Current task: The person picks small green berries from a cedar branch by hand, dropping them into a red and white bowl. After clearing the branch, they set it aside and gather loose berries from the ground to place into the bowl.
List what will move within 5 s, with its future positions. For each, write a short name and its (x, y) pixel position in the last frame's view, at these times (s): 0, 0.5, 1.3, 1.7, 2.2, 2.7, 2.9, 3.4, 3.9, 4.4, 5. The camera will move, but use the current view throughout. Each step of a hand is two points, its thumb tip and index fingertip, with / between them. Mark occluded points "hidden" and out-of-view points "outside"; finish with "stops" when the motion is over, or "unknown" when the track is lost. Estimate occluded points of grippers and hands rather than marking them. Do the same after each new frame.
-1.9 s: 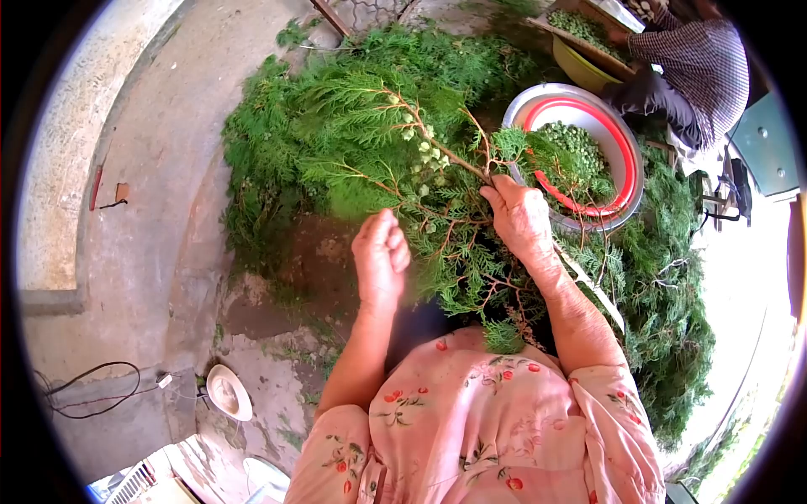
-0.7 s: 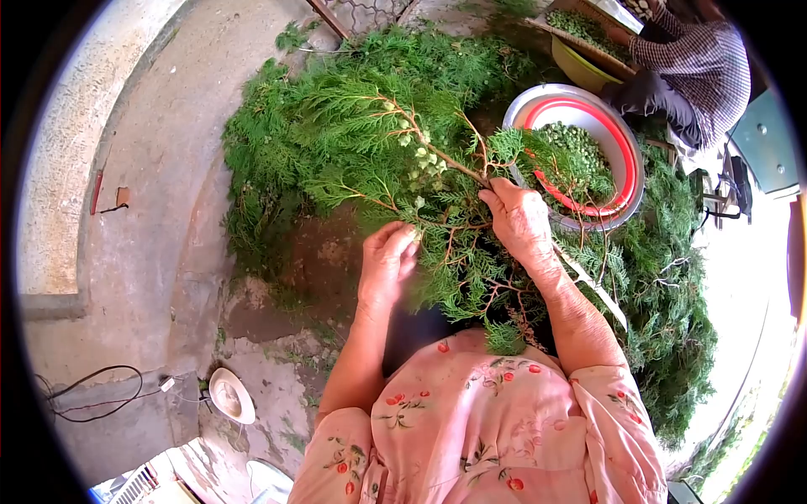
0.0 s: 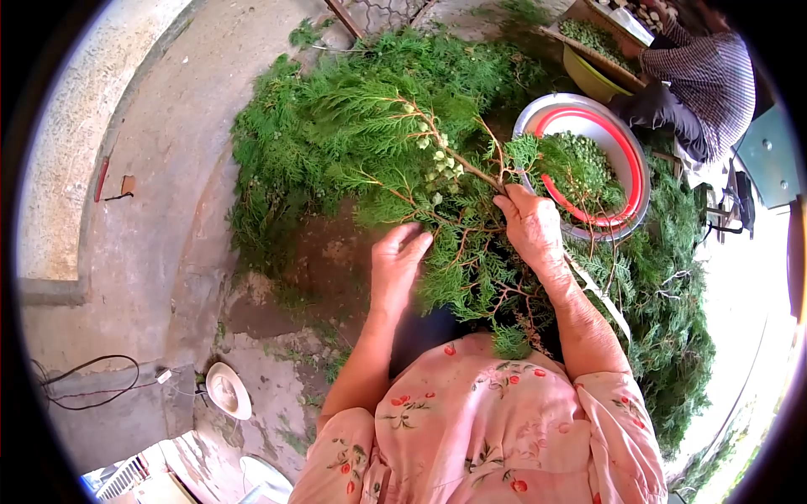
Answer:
cedar branch with green berries: (465, 194) (466, 196) (466, 195) (466, 196) (465, 196) (463, 197) (463, 196) (463, 196) (465, 195) (555, 254) (520, 199)
handful of small green berries: hidden hidden hidden (379, 219) hidden hidden hidden (385, 233) (373, 229) (571, 121) hidden
left hand: (428, 236)/(421, 225) (429, 238)/(423, 240) (445, 211)/(428, 199) (374, 199)/(380, 202) (422, 215)/(417, 204) (427, 227)/(418, 219) (427, 226)/(420, 224) (380, 214)/(385, 223) (359, 206)/(374, 209) (568, 78)/(578, 103) (603, 70)/(613, 88)
right hand: (500, 198)/(506, 185) (498, 201)/(506, 193) (497, 204)/(508, 203) (498, 203)/(507, 198) (497, 204)/(507, 199) (496, 204)/(503, 197) (497, 205)/(506, 199) (495, 205)/(504, 201) (493, 207)/(503, 206) (508, 221)/(507, 212) (519, 206)/(526, 208)

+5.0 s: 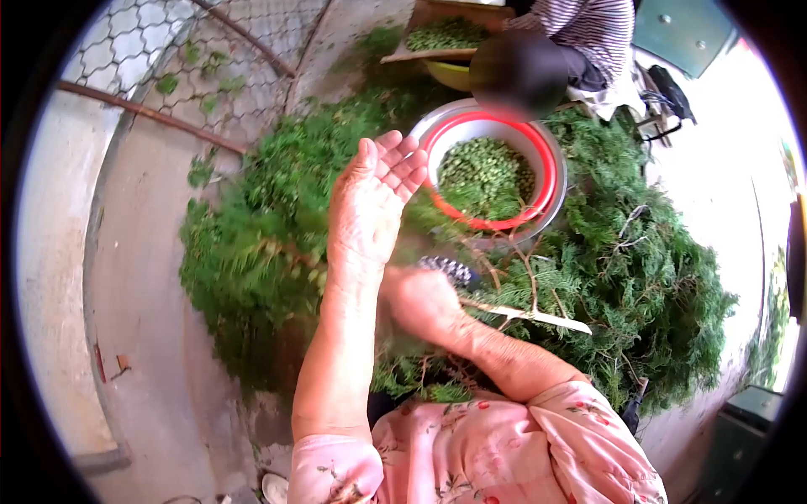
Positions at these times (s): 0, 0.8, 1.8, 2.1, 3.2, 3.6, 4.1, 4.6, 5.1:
cedar branch with green berries: (385, 283) (349, 288) (353, 300) (356, 300) (356, 304) (354, 305) (357, 301) (350, 310) (352, 307)
left hand: (359, 140)/(398, 136) (336, 336)/(342, 307) (302, 357)/(302, 350) (358, 340)/(349, 338) (373, 356)/(371, 324) (370, 360)/(378, 340) (337, 343)/(339, 335) (336, 361)/(326, 353) (343, 327)/(348, 322)

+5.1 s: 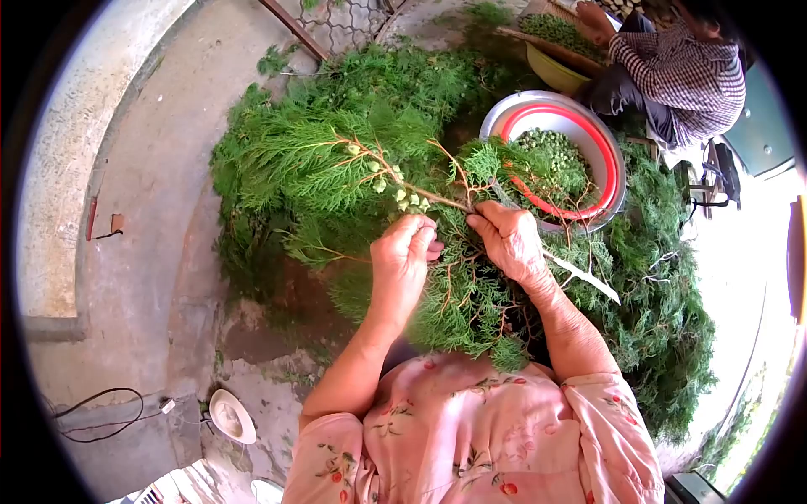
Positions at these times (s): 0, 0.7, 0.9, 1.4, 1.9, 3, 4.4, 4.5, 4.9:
cedar branch with green berries: (441, 213) (436, 213) (434, 216) (436, 219) (434, 219) (458, 227) (467, 198) (461, 199) (464, 192)
handful of small green berries: hidden hidden hidden hidden (451, 239) (431, 216) hidden hidden hidden
left hand: (430, 228)/(435, 225) (449, 222)/(446, 224) (460, 246)/(451, 226) (474, 235)/(483, 227) (475, 242)/(467, 241) (419, 177)/(436, 200) (409, 206)/(417, 198) (398, 225)/(402, 215) (391, 227)/(387, 212)
right hand: (473, 219)/(479, 214) (473, 219)/(478, 214) (470, 220)/(476, 215) (472, 221)/(479, 215) (470, 222)/(476, 216) (460, 227)/(476, 231) (502, 204)/(508, 205) (498, 204)/(504, 205) (501, 198)/(510, 208)

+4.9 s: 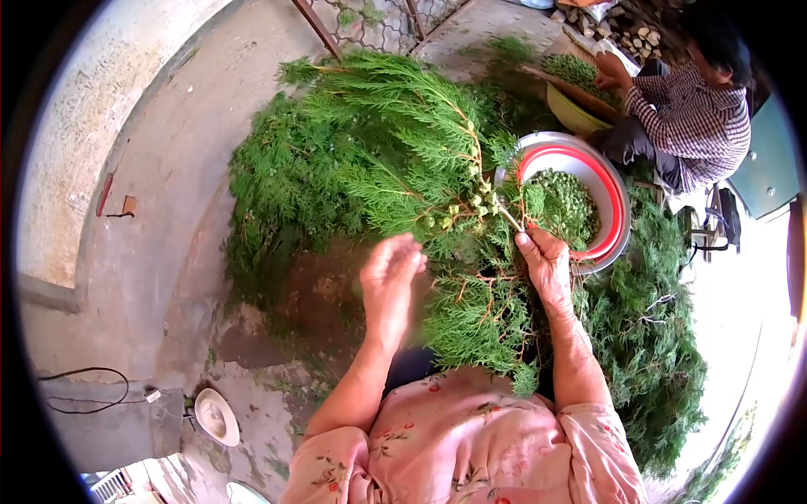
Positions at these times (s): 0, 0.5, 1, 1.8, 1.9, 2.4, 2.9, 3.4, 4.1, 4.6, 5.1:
cedar branch with green berries: (485, 227) (481, 229) (476, 229) (471, 236) (471, 237) (474, 231) (470, 233) stops
left hand: (417, 252)/(415, 238) (427, 247)/(418, 236) (431, 237)/(424, 224) (430, 248)/(425, 253) (428, 251)/(423, 255) (412, 253)/(414, 269) (361, 236)/(381, 247) (437, 240)/(425, 232) (397, 239)/(402, 240) (437, 245)/(425, 244) (378, 233)/(393, 243)
right hand: (519, 235)/(525, 245) (517, 238)/(523, 246) (513, 240)/(517, 242) (507, 244)/(513, 244) (506, 247)/(512, 245) (509, 239)/(516, 240) (504, 240)/(512, 241) (497, 245)/(509, 249) stops

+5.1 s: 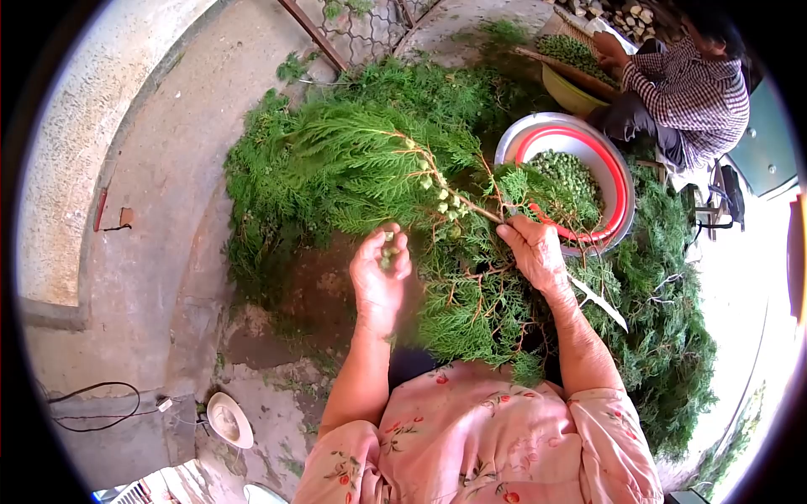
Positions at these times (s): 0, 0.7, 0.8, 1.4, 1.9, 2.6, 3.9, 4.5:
handful of small green berries: (387, 253) (439, 267) hidden hidden hidden hidden hidden hidden
left hand: (376, 226)/(392, 235) (442, 247)/(444, 237) (430, 236)/(430, 233) (446, 239)/(451, 248) (430, 250)/(438, 264) (456, 231)/(454, 232) (454, 221)/(453, 214) (465, 230)/(469, 223)

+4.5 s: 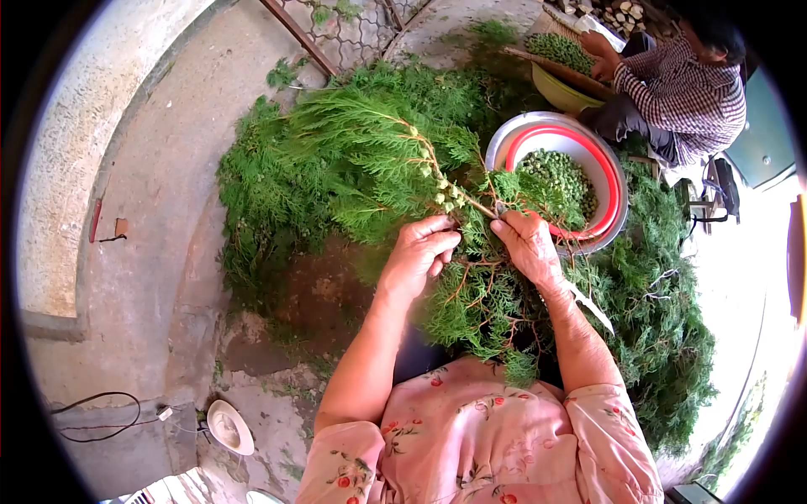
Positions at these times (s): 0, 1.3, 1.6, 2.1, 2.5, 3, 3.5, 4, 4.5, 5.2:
cedar branch with green berries: (460, 217) (453, 221) (461, 227) (507, 253) (521, 262) (521, 267) (492, 229) (464, 218) (462, 221) (455, 224)
handful of small green berries: hidden (390, 299) (398, 252) (580, 138) (584, 141) (602, 148) hidden hidden hidden hidden
left hand: (456, 234)/(459, 227) (394, 270)/(398, 289) (391, 215)/(411, 221) (568, 93)/(579, 123) (583, 95)/(580, 124) (616, 116)/(590, 113) (564, 92)/(573, 104) (413, 208)/(412, 198) (462, 215)/(438, 189) (401, 208)/(407, 207)
right hand: (494, 224)/(504, 227) (484, 221)/(496, 229) (477, 235)/(490, 238) (491, 255)/(491, 256) (490, 258)/(492, 252) (484, 255)/(485, 247) (502, 237)/(512, 243) (495, 225)/(505, 231) (482, 232)/(496, 238) (479, 231)/(492, 236)

